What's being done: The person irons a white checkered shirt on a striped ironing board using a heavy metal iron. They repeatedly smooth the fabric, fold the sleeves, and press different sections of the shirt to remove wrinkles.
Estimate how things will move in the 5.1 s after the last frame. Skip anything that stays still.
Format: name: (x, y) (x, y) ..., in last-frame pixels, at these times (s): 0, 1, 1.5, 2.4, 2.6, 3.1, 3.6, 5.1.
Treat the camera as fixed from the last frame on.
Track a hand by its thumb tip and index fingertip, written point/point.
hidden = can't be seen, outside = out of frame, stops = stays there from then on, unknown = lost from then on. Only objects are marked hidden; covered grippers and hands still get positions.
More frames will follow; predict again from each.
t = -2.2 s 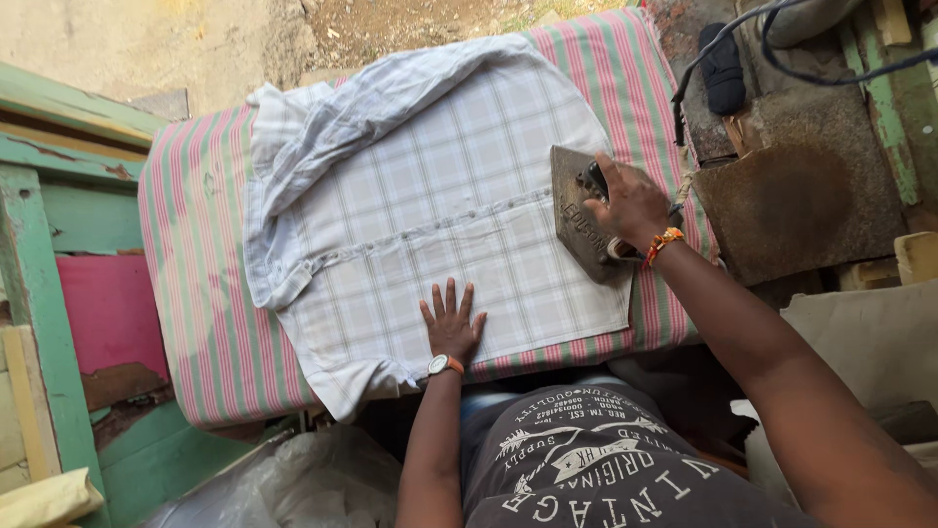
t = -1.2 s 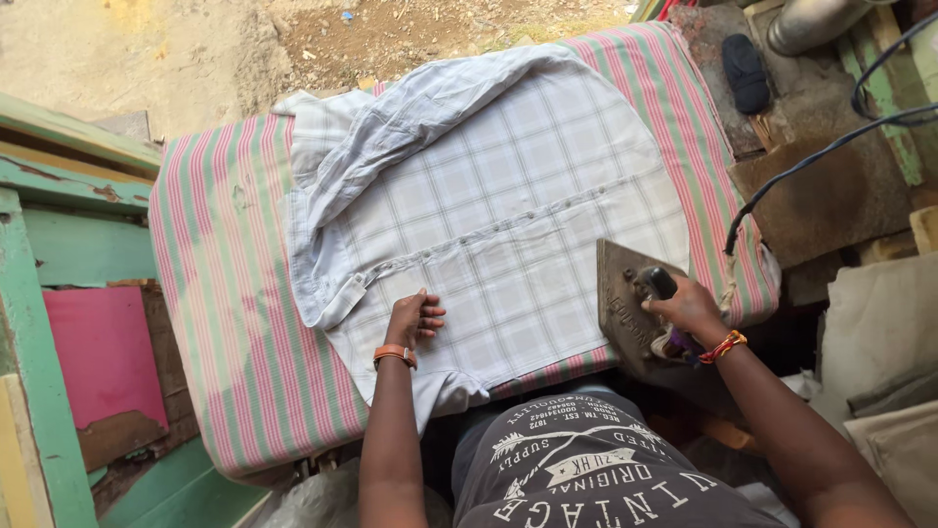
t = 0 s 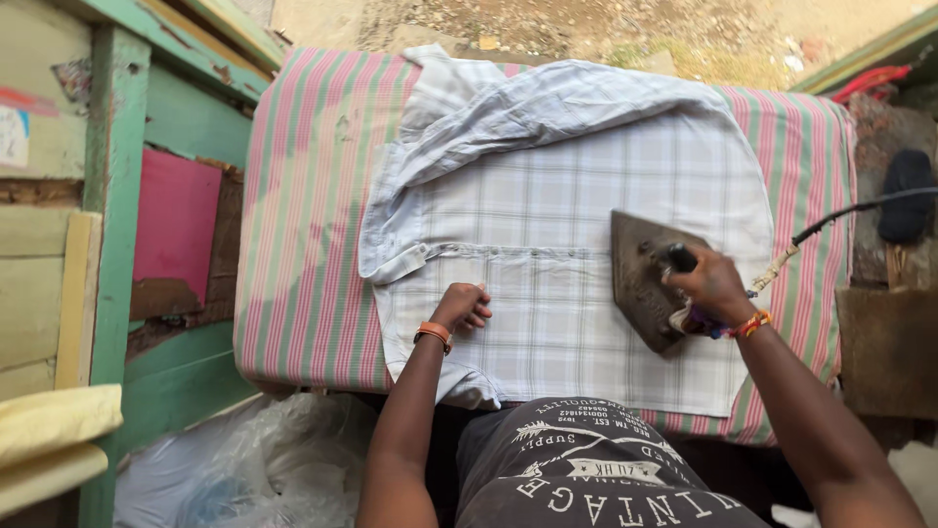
heavy metal iron: (660, 282) (550, 270) (490, 246) (481, 272) (482, 276) (465, 288) (492, 302) (422, 315)
white checkered shirt: (557, 246) (555, 208) (552, 209) (562, 224) (565, 228) (552, 231) stops
left hand: (482, 284)/(485, 299) (419, 236)/(408, 239) (415, 241)/(405, 239) (388, 310)/(386, 330) (385, 311)/(387, 325) (386, 337)/(376, 357) (385, 326)/(380, 348) (387, 352)/(386, 364)
right hand: (665, 278)/(670, 256) (549, 277)/(549, 254) (485, 248)/(491, 230) (464, 273)/(468, 252) (459, 275)/(468, 250) (442, 254)/(459, 239) (489, 281)/(481, 268) (411, 320)/(419, 298)

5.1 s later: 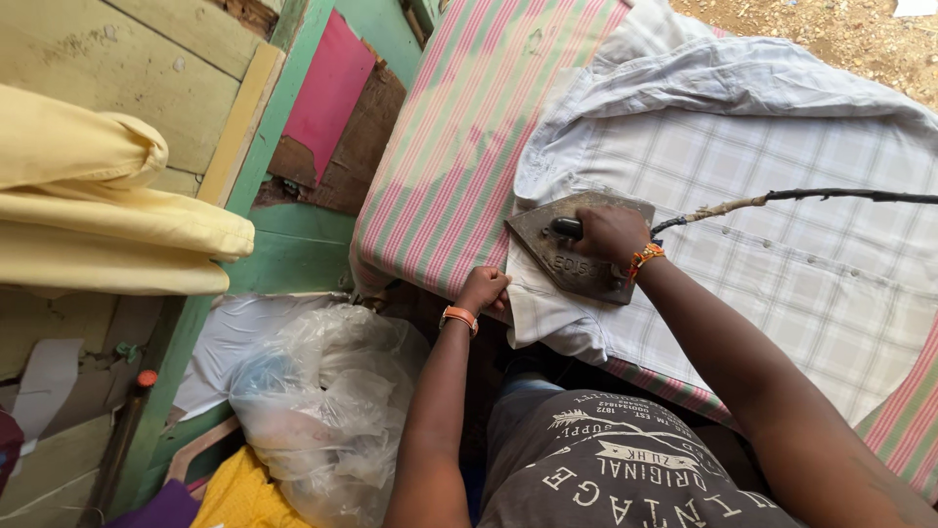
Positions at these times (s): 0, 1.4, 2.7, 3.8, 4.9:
heavy metal iron: (582, 245) (642, 275) (814, 313) (933, 351) (579, 253)
left hand: (510, 277)/(504, 288) (636, 279)/(642, 266) (819, 324)/(816, 313) (780, 396)/(781, 394) (512, 267)/(505, 277)
right hand: (570, 245)/(582, 228) (887, 347)/(923, 316) (916, 355)/outside outside (562, 261)/(578, 244)

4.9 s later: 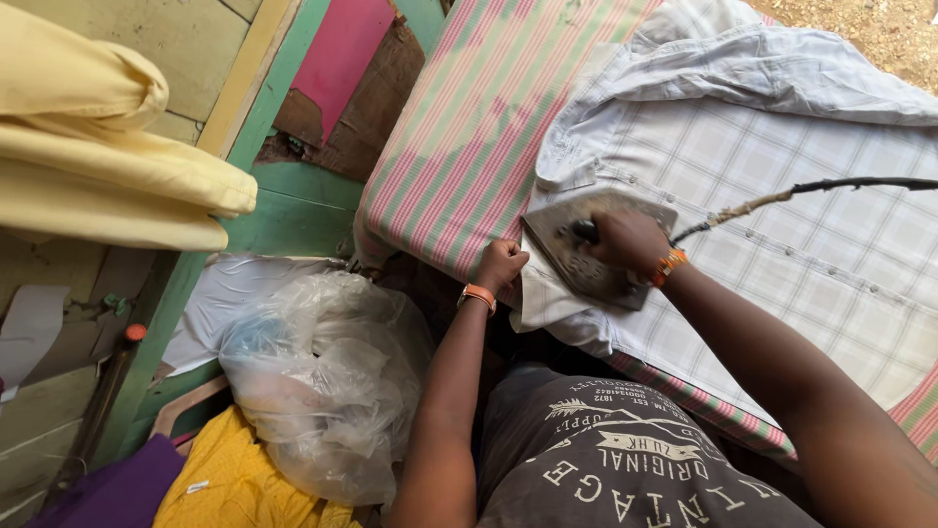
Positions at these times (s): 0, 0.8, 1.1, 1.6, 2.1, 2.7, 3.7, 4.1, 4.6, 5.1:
heavy metal iron: (601, 243) (598, 250) (605, 247) (700, 327) (748, 351) (895, 394) outside outside outside outside
white checkered shirt: (740, 220) (745, 224) (751, 227) (769, 227) (777, 230) (794, 229) stops
left hand: (526, 254)/(517, 265) (506, 258)/(512, 274) (521, 261)/(513, 284) (527, 268)/(517, 285) (560, 252)/(553, 255) (729, 264)/(726, 224) (746, 313)/(742, 274) (824, 421)/(828, 388) (629, 288)/(613, 280) (519, 223)/(505, 238)
right hand: (582, 252)/(601, 234) (578, 258)/(589, 236) (599, 229)/(592, 221) (693, 324)/(715, 294) (714, 319)/(714, 284) (889, 362)/(895, 340) outside outside outside outside

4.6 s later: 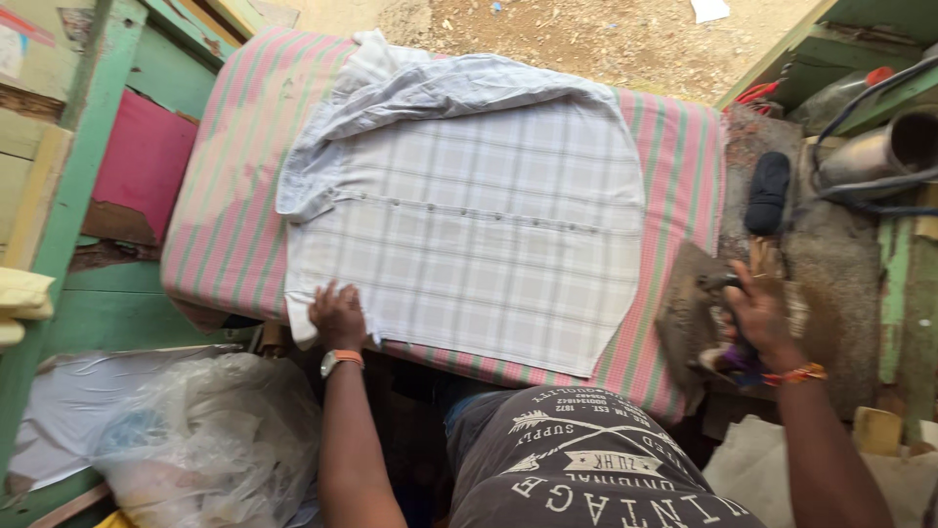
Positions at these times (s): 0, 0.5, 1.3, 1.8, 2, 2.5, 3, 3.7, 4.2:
heavy metal iron: (711, 323) (715, 304) stops
white checkered shirt: (462, 208) (462, 208) (452, 210) (436, 242) (434, 230) (449, 232) (459, 218) (453, 226) (394, 174)
left hand: (357, 289)/(352, 286) (271, 259)/(273, 275) (272, 238)/(263, 238) (253, 306)/(244, 305) (245, 295)/(234, 298) (369, 209)/(355, 209) (380, 174)/(364, 161) (367, 181)/(363, 167) (298, 284)/(289, 252)
right hand: (729, 290)/(731, 264) (673, 310)/(683, 318) (612, 311)/(615, 327) (581, 375)/(583, 394) (589, 371)/(604, 396) (606, 205)/(605, 208) (601, 145)/(600, 148) (589, 157)/(594, 154) (293, 165)/(273, 160)

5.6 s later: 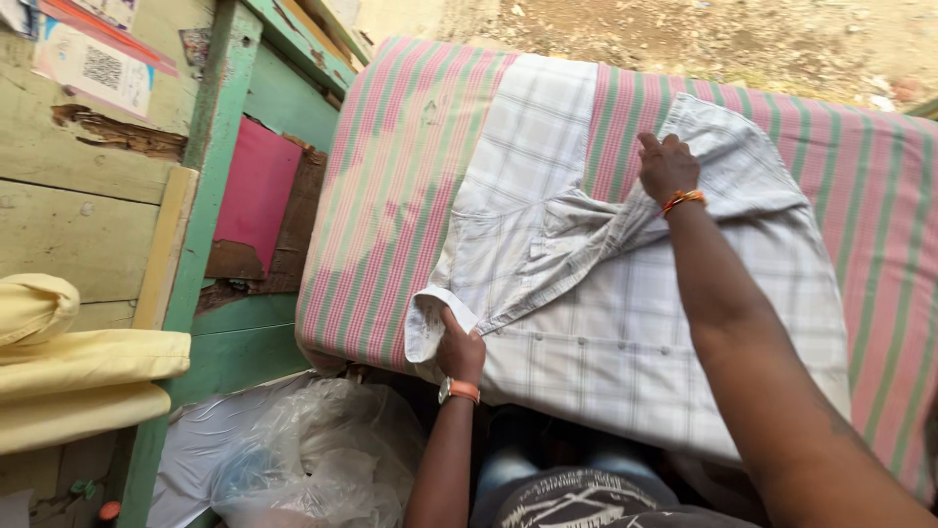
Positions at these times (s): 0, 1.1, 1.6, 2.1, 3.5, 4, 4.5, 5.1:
white checkered shirt: (623, 279) (630, 293) (630, 296) (634, 298) (652, 278) (656, 296) (644, 296) (644, 296)
left hand: (474, 330)/(445, 309) (474, 329)/(458, 288) (610, 191)/(622, 186) (603, 180)/(605, 172) (467, 260)/(453, 268) (458, 211)/(461, 224) (588, 226)/(579, 204) (634, 221)/(621, 187)
right hand: (641, 156)/(643, 149) (837, 378)/(879, 363) (836, 210)/(838, 196) (829, 206)/(832, 196) (584, 232)/(603, 194) (580, 237)/(599, 200) (572, 236)/(585, 198) (829, 238)/(852, 206)

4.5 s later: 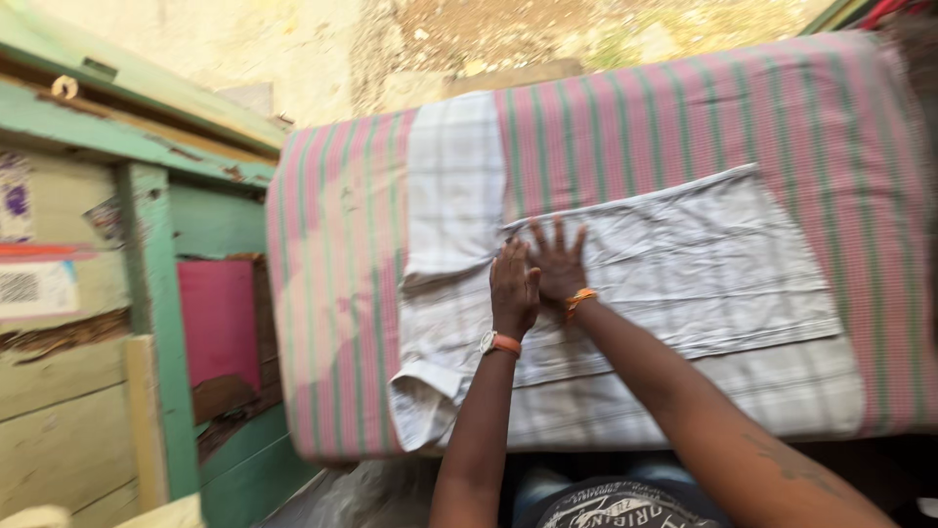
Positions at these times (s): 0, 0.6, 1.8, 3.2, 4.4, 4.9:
white checkered shirt: (608, 308) (608, 308) (588, 312) (590, 286) stops
dark rolled cloth pad: outside outside outside outside (815, 122) (457, 350)
left hand: (526, 267)/(512, 247) (570, 246)/(546, 218) (490, 401)/(485, 378) (675, 348)/(649, 302) (687, 333)/(651, 293) (523, 374)/(474, 365)
right hand: (518, 275)/(518, 235) (762, 205)/(774, 165) (708, 386)/(713, 379) (663, 324)/(668, 285) (758, 164)/(758, 154) (472, 358)/(445, 367)

